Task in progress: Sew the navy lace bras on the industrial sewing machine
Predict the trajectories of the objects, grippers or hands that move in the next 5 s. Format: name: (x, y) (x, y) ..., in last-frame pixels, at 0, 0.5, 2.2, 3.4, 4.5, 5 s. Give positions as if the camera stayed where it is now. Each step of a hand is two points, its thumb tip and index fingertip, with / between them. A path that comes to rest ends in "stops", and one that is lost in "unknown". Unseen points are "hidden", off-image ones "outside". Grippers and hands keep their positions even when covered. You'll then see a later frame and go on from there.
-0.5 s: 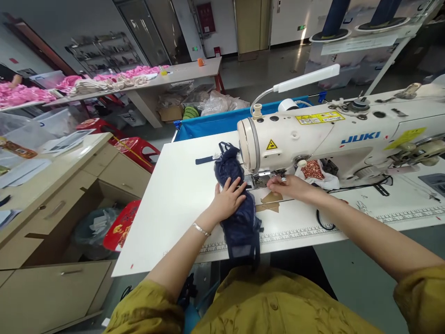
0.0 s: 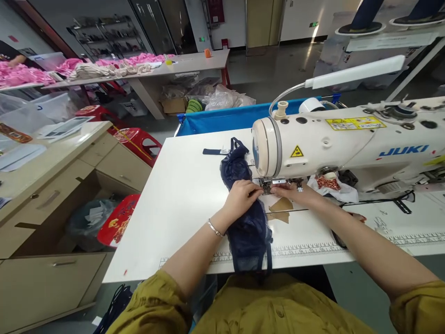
right hand: (270, 190)/(270, 191) (266, 194)/(261, 193) (269, 186)/(271, 189) (270, 182)/(270, 179) (267, 183)/(268, 181) (265, 183)/(266, 178)

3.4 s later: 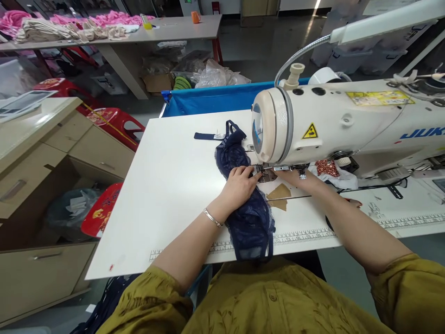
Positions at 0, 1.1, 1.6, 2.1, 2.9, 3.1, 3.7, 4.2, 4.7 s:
navy lace bra: (243, 192) (244, 190) (245, 191) (245, 187) (254, 188) stops
left hand: (256, 182)/(261, 174) (257, 181)/(262, 172) (258, 182)/(262, 174) (248, 179)/(249, 173) (253, 181)/(256, 172) stops
right hand: (267, 169)/(266, 165) (264, 170)/(265, 168) (262, 169)/(263, 164) (270, 169)/(269, 169) (267, 175)/(267, 174) (269, 175)/(267, 177) (268, 175)/(263, 174) (268, 175)/(267, 174) (269, 176)/(267, 175)

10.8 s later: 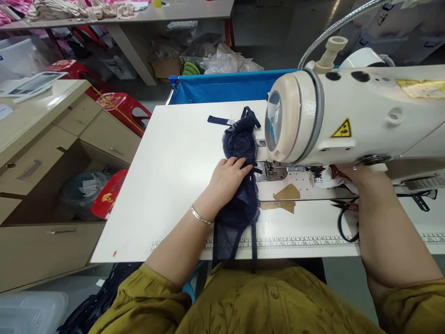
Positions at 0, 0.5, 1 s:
left hand: (241, 173)/(253, 167) (257, 177)/(261, 171) (265, 177)/(268, 176)

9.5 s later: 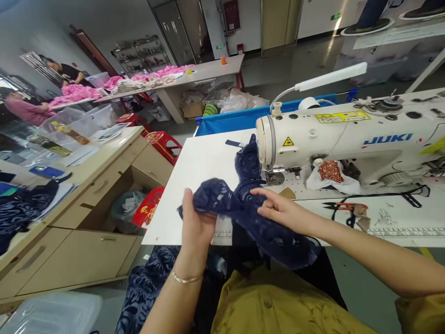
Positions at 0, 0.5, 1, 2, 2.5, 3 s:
navy lace bra: (247, 215) (253, 183) (260, 198) stops
left hand: (212, 190)/(214, 184) (229, 159)/(223, 140) (255, 169)/(254, 160) (259, 181)/(271, 176) stops
right hand: (255, 211)/(248, 198) (262, 191)/(255, 181) (265, 191)/(260, 183) unknown

